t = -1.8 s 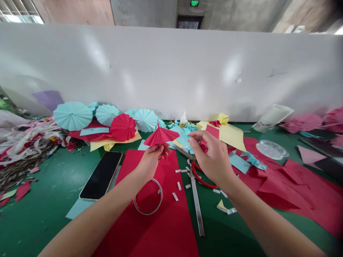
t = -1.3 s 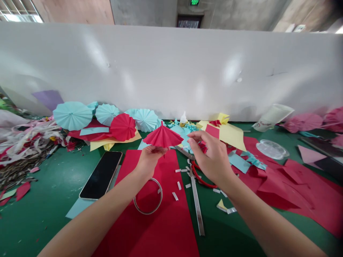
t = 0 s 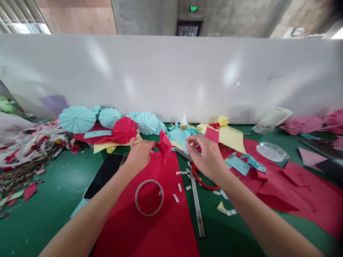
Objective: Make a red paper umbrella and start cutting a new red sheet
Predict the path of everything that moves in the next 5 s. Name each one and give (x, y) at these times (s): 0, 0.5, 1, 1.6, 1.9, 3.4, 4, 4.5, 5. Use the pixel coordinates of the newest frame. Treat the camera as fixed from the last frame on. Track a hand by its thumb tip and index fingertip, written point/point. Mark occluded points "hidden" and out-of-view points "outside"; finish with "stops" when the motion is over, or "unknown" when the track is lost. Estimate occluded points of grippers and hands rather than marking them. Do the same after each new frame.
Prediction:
red pleated paper umbrella: (164, 146) (151, 141) (144, 138) (158, 153) (157, 155) (168, 120) stops
thin tape ring: (149, 197) (149, 197) (149, 197) (149, 197) (149, 197) (149, 197) (147, 197) (140, 183) (132, 169)
silver utility knife: (197, 206) (197, 206) (197, 206) (197, 206) (197, 206) (197, 206) (196, 205) (198, 182) hidden
left hand: (145, 150)/(157, 148) (139, 145)/(144, 142) (140, 143)/(141, 142) (142, 152)/(147, 155) (143, 154)/(149, 156) (121, 134)/(125, 131) (145, 187)/(148, 179) (137, 169)/(144, 172) (129, 161)/(132, 166)
right hand: (188, 144)/(186, 142) (188, 145)/(186, 146) (187, 148)/(185, 149) (175, 154)/(173, 152) (171, 156)/(169, 160) (178, 122)/(181, 119) (193, 190)/(189, 176) (206, 193)/(196, 190) unknown

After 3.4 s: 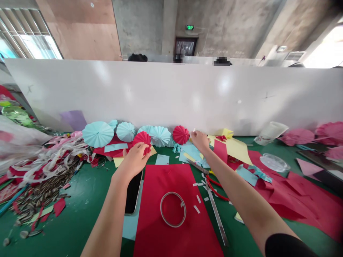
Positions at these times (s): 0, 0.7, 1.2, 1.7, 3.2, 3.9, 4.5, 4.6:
thin tape ring: (173, 209) (174, 210) (167, 197) (160, 184) (157, 165) (165, 158) (169, 159) (169, 159)
silver utility knife: (217, 214) (218, 217) (217, 195) hidden (257, 205) stops
large red paper sheet: (174, 215) (174, 215) (174, 215) (174, 215) (174, 215) (174, 215) (177, 222) (177, 221)
left hand: (149, 152)/(150, 148) (170, 200)/(171, 192) (161, 183)/(166, 186) (151, 175)/(154, 180) (146, 164)/(150, 157) (161, 159)/(156, 151) (174, 176)/(172, 162) (174, 172)/(172, 160)
right hand: (191, 137)/(193, 134) (213, 202)/(207, 188) (226, 205)/(215, 202) unknown

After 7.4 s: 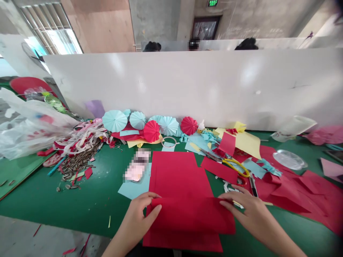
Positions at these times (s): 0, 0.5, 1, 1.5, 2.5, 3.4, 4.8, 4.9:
large red paper sheet: (188, 213) (187, 201) (188, 194) (187, 191) (184, 189) stops
left hand: (159, 204)/(161, 205) (159, 187)/(159, 177) (201, 224)/(198, 198) (193, 205)/(191, 191) (187, 196)/(193, 179) (185, 193)/(191, 177) stops
right hand: (222, 200)/(220, 200) (207, 186)/(205, 189) (205, 178)/(205, 182) (203, 170)/(202, 173) (192, 190)/(186, 177) (189, 192)/(185, 175) stops

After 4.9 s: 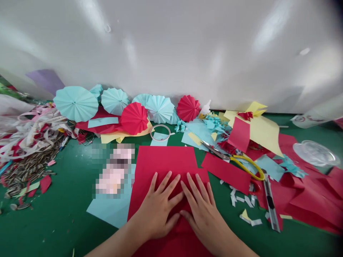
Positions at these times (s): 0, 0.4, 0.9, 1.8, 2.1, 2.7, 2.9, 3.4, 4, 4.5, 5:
left hand: (178, 212)/(188, 189) (182, 213)/(180, 180) unknown

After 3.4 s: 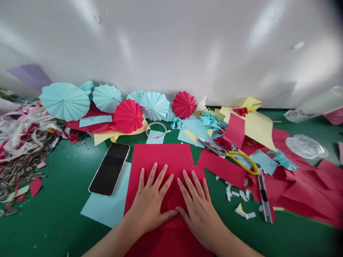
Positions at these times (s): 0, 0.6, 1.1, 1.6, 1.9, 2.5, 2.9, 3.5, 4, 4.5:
large red paper sheet: (171, 197) (171, 196) (172, 196) (172, 196) (173, 196) (173, 196) (174, 197) (173, 198) (177, 200) (197, 227)
right hand: (182, 202)/(176, 181) (181, 204)/(176, 181) (182, 204)/(176, 181) (182, 197)/(180, 175) (181, 197)/(183, 175) (182, 196)/(182, 175) (189, 184)/(189, 168) (191, 175)/(194, 171) (200, 169)/(196, 168) (233, 157)/(229, 159)

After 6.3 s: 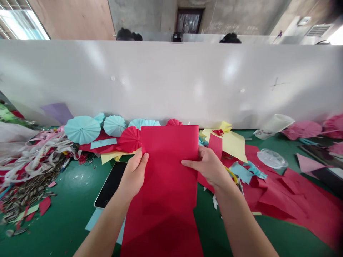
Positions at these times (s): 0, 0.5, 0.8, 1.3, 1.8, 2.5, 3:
large red paper sheet: (169, 169) (168, 193) (171, 198) (170, 199) (169, 207) (168, 208) (167, 210)
left hand: (149, 152)/(152, 148) (152, 172)/(154, 172) (156, 175)/(157, 172) (155, 175)/(155, 173) (154, 173)/(156, 177) (157, 174)/(158, 183) (159, 177)/(158, 186)
right hand: (181, 160)/(181, 150) (186, 176)/(187, 178) (184, 178)/(184, 175) (186, 175)/(187, 174) (183, 177)/(189, 182) (184, 174)/(188, 183) (183, 176)/(184, 177)

